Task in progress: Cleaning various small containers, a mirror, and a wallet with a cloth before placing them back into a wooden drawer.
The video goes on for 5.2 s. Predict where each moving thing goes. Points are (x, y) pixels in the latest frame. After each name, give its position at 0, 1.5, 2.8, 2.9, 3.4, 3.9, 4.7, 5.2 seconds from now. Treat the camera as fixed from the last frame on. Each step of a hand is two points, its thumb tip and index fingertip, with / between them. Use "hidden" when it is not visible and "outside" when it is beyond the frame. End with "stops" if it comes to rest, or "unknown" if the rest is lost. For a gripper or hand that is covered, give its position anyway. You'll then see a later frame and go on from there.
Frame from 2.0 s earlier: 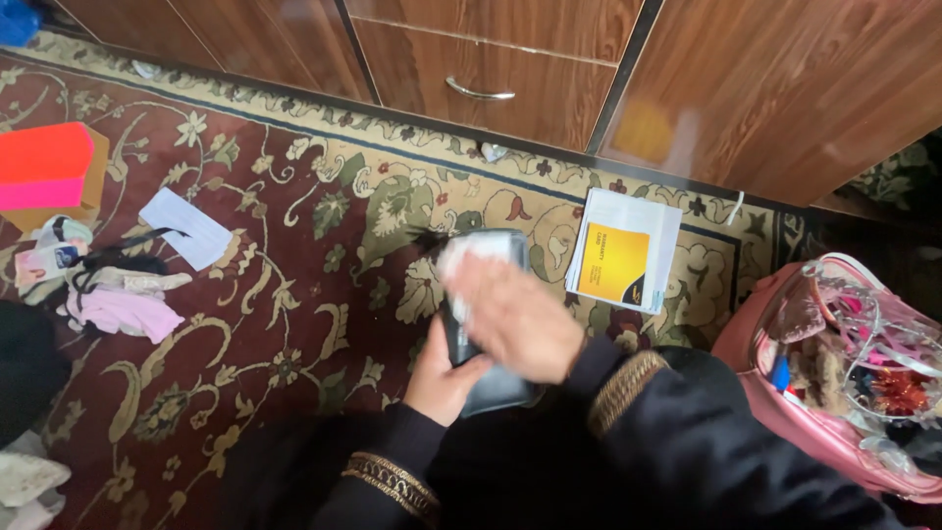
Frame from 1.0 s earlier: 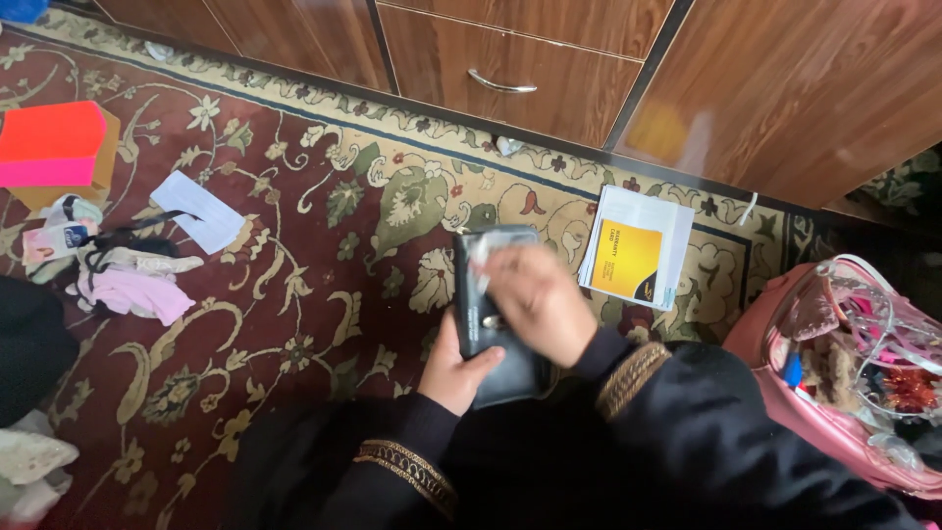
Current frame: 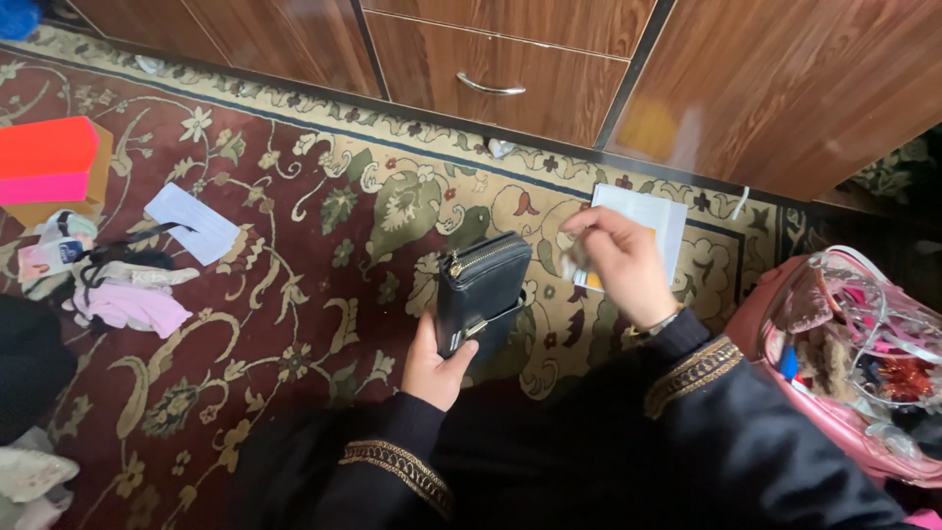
black leather wallet: (483, 291) (500, 306) (501, 299) (502, 296) (493, 318) (456, 310) (467, 311) (443, 301)
small white wiping cloth: (574, 265) (548, 331) (532, 336) (545, 333) (530, 291) (482, 286) (497, 279) (463, 354)
left hand: (474, 341)/(452, 304) (335, 274)/(343, 264) (472, 273)/(482, 276) (392, 249)/(396, 247) (456, 288)/(457, 287) (428, 292)/(429, 283) (438, 305)/(423, 298) (402, 302)/(409, 305)
right hand: (588, 240)/(557, 228) (514, 303)/(516, 276) (502, 308)/(509, 277) (509, 303)/(516, 275) (505, 239)/(497, 246) (484, 317)/(464, 291) (496, 290)/(495, 286) (467, 361)/(455, 351)

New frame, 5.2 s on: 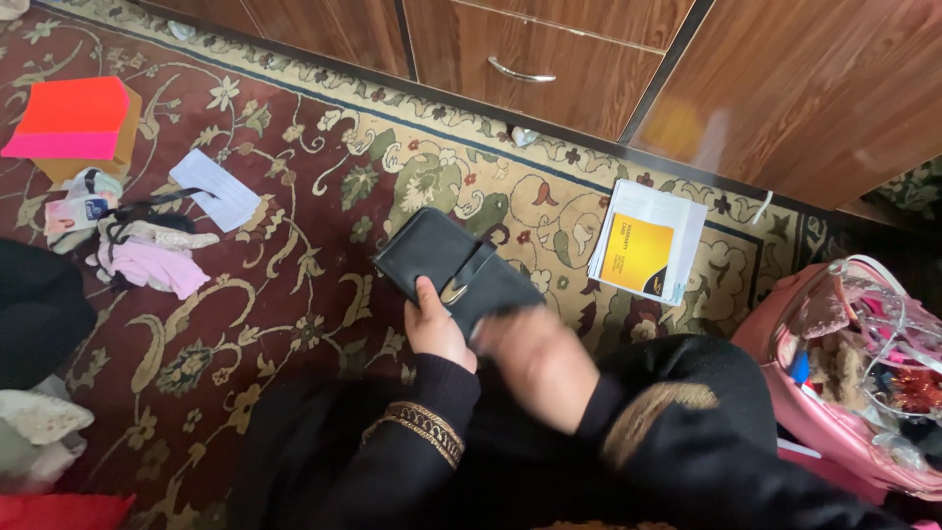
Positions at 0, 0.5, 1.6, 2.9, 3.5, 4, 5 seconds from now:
black leather wallet: (459, 283) (476, 288) (522, 302) (482, 301) (516, 291) (515, 262) (517, 263)
small white wiping cloth: (480, 333) (510, 288) (552, 232) (491, 266) (478, 269) (483, 300) (562, 242)
left hand: (419, 281)/(424, 285) (451, 270)/(444, 270) (510, 305)/(488, 284) (479, 293)/(468, 271) (471, 276)/(464, 263) (457, 273)/(447, 255) (511, 315)/(491, 277)
right hand: (483, 340)/(473, 329) (514, 297)/(512, 288) (569, 224)/(550, 230) (479, 277)/(480, 258) (483, 280)/(478, 280) (489, 311)/(485, 306) (573, 246)/(563, 239)

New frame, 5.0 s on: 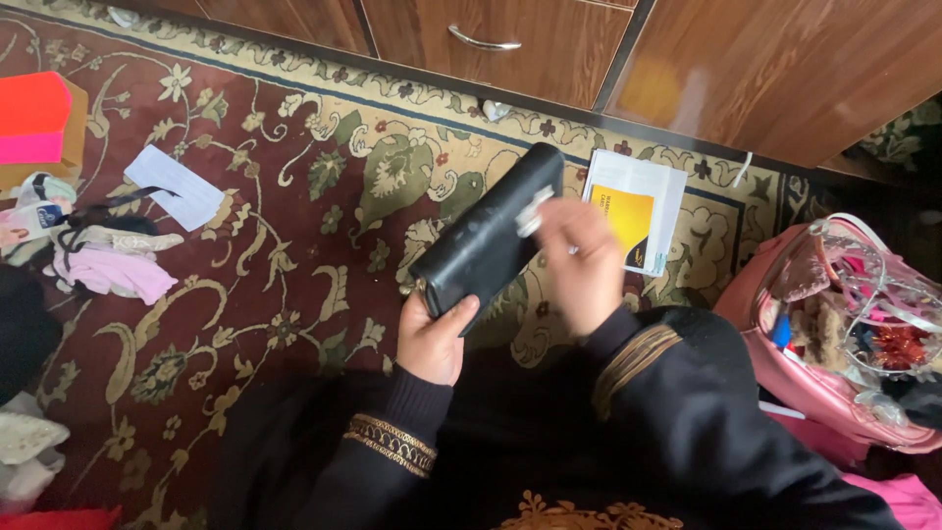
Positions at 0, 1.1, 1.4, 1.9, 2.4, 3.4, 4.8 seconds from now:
black leather wallet: (489, 240) (523, 262) (518, 276) (530, 260) (522, 258) (495, 278) (466, 255)
small white wiping cloth: (533, 215) (510, 253) (554, 214) (458, 295) (448, 300) (483, 255) (457, 325)
left hand: (485, 294)/(462, 256) (510, 316)/(501, 294) (505, 314)/(498, 294) (493, 306)/(482, 274) (503, 296)/(475, 263) (493, 313)/(455, 259) (414, 280)/(398, 272)
right hand: (545, 218)/(534, 212) (532, 264)/(508, 231) (562, 228)/(547, 195) (466, 325)/(440, 293) (453, 306)/(450, 302) (484, 265)/(473, 222) (463, 332)/(464, 331)

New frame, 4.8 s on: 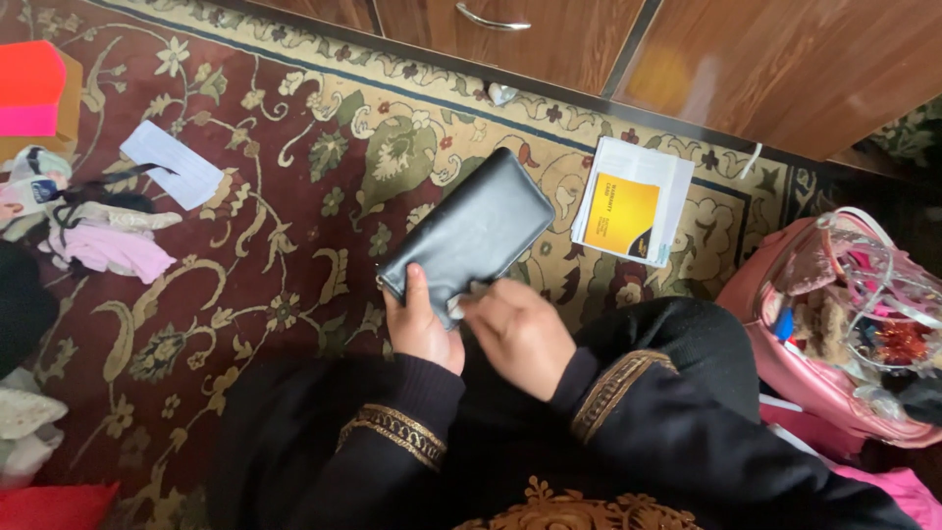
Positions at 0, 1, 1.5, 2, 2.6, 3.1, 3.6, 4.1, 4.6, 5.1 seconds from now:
black leather wallet: (468, 236) (465, 238) (485, 235) (539, 233) (539, 241) (537, 247) (544, 265) (499, 239) (524, 220) (451, 242)
small white wiping cloth: (458, 306) (473, 290) (518, 237) (520, 271) (529, 273) (540, 251) (575, 196) (489, 267) (491, 271) (494, 274)
left hand: (415, 260)/(400, 251) (410, 256)/(399, 254) (457, 254)/(425, 240) (517, 297)/(499, 237) (517, 296)/(503, 242) (504, 306)/(498, 259) (499, 315)/(516, 271) (465, 260)/(444, 244) (482, 260)/(466, 291) (461, 256)/(455, 239)
right hand: (464, 314)/(465, 312) (478, 301)/(480, 303) (525, 245)/(521, 241) (527, 281)/(525, 268) (537, 289)/(535, 290) (559, 268)/(554, 271) (591, 195)/(584, 198) (496, 286)/(488, 287) (527, 226)/(525, 222) (491, 248)/(465, 248)

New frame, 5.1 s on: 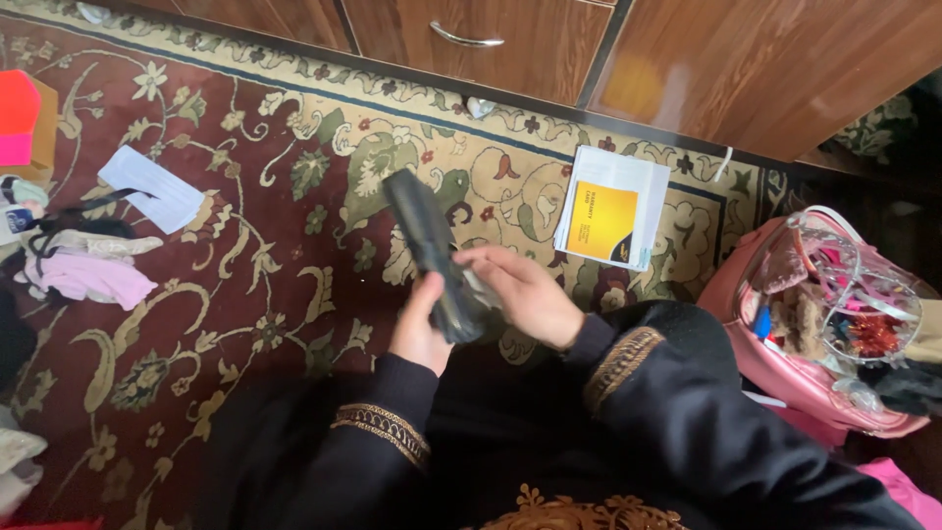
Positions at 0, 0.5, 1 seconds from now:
black leather wallet: (434, 255) (403, 252) (441, 246)
small white wiping cloth: (478, 284) (480, 353) (480, 317)
left hand: (444, 267)/(439, 251) (365, 261)/(408, 252) (457, 289)/(420, 242)
right hand: (474, 259)/(449, 260) (455, 350)/(452, 334) (467, 327)/(464, 342)

